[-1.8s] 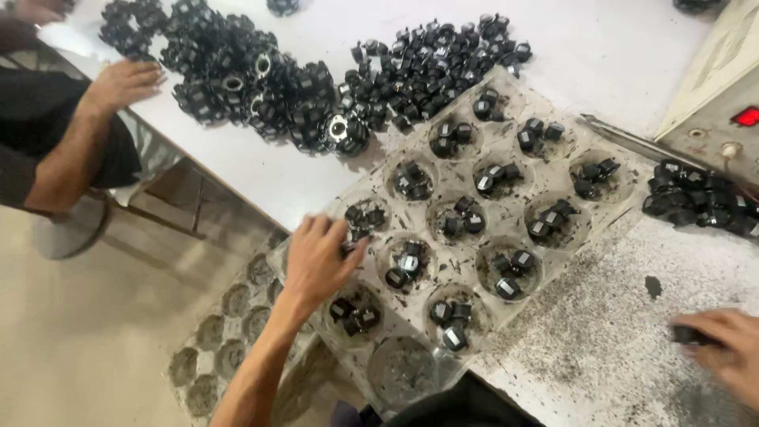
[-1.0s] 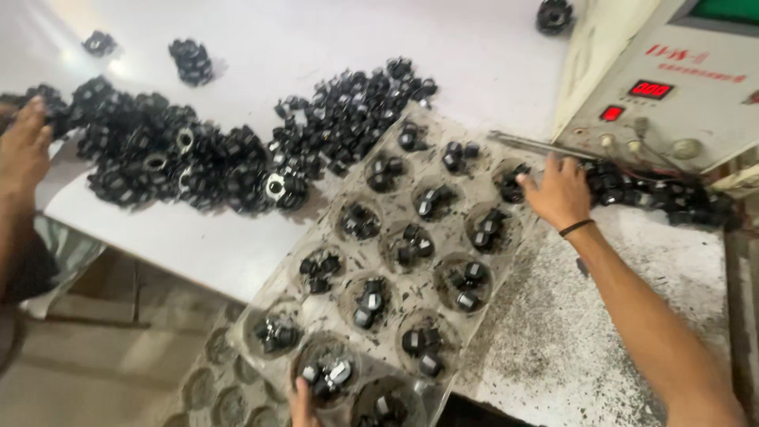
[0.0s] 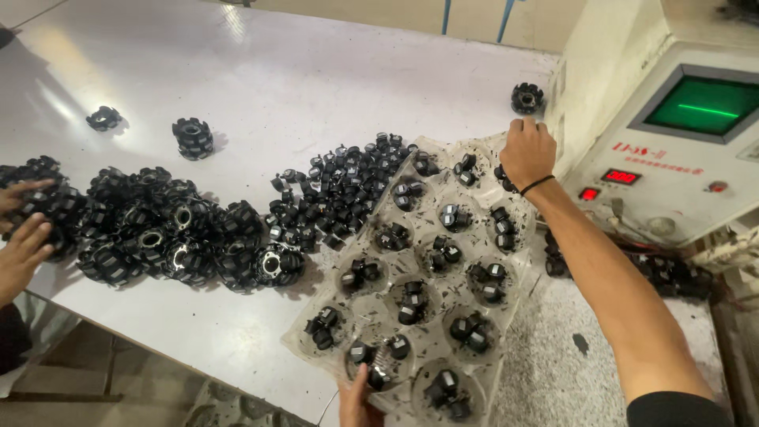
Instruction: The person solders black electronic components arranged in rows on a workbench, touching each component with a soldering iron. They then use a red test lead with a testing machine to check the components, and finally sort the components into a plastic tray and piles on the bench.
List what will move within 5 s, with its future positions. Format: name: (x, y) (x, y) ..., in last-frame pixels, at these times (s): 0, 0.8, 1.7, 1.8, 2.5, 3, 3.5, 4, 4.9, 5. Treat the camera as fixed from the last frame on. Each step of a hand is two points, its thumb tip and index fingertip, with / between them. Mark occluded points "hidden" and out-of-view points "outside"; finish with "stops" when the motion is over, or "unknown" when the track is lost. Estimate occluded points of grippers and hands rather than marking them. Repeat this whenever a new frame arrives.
clear plastic tray of components: (436, 261) (441, 235) (447, 169) (446, 157) (444, 92) stops
pile of small black coils: (338, 193) (338, 193) (338, 193) (338, 193) (338, 193) (345, 185) (359, 198) (359, 194) (375, 203) (377, 205)
black ring-shaped stator: (277, 264) (277, 264) (277, 264) (277, 264) (277, 264) (277, 264) (263, 265) (250, 262) hidden hidden
left hand: (355, 363)/(343, 343) (405, 342)/(424, 337) (465, 217)/(486, 220) (467, 193)/(485, 196) (485, 132)/(490, 153) (318, 166)/(299, 156) (300, 263)/(270, 240) (276, 263)/(251, 237) (386, 106)/(383, 92) (391, 117)/(393, 105)
right hand: (514, 138)/(515, 131) (509, 228)/(522, 213) (506, 145)/(509, 141) (499, 148)/(501, 145) (493, 197)/(498, 184) (493, 198)/(495, 189) (306, 230)/(296, 212) (281, 253)/(276, 239) (405, 225)/(410, 200) (407, 224)/(411, 199)

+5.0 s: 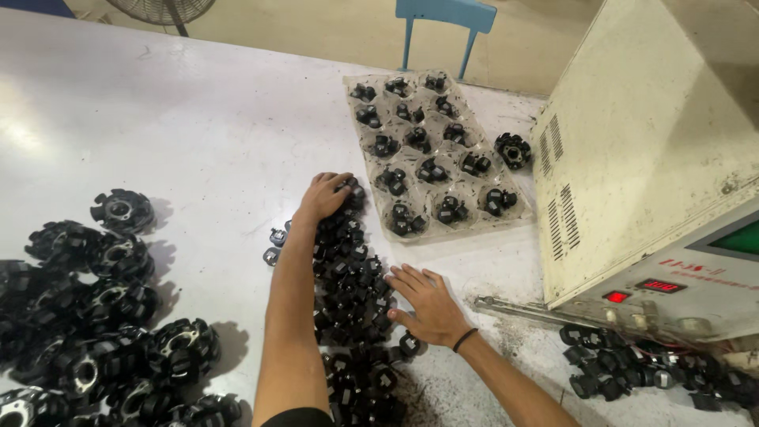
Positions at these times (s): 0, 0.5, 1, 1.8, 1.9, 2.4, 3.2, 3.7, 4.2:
pile of small black coils: (351, 291) (346, 345) (373, 350) (372, 372) (371, 374) (383, 365) outside (598, 420) outside
left hand: (361, 180)/(361, 163) (300, 227)/(297, 211) (374, 209)/(370, 176) (377, 286)/(376, 251) (340, 305)/(325, 269) (376, 358)/(341, 333) outside (517, 359)/(504, 319) (601, 382)/(584, 340)
right hand: (389, 311)/(390, 275) (380, 274)/(392, 239) (401, 275)/(407, 242) (381, 300)/(380, 263) (389, 318)/(386, 277) (391, 348)/(388, 300) outside outside outside

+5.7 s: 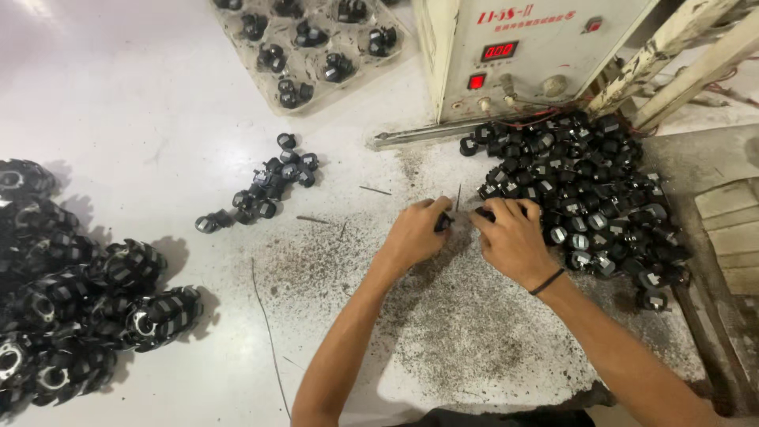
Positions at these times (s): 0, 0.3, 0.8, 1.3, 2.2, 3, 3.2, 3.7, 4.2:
small black coil: (484, 215) (480, 212) (454, 262) (451, 243) stops
small black coil: hidden hidden hidden (471, 264) (451, 263) (449, 266) (450, 266) (451, 259) (453, 266)
small black coil: hidden hidden hidden hidden hidden (472, 318) (457, 304) stops
small black coil: hidden hidden (511, 223) (511, 223) (511, 223) (511, 223) (511, 223) (542, 254) (467, 319)
left hand: (443, 229)/(447, 207) (433, 242)/(445, 219) (447, 234)/(456, 219) (450, 257)/(463, 230) (451, 278)/(465, 240) (451, 301)/(462, 236) (451, 298)/(462, 237) (450, 294)/(462, 228) (456, 306)/(457, 300)
right hand: (488, 231)/(474, 214) (490, 235)/(477, 215) (460, 269)/(464, 265) (475, 266)/(478, 262) (482, 284)/(481, 270) (480, 320)/(483, 318) (459, 312)/(470, 317) (523, 270)/(515, 262) (470, 319)/(480, 322)

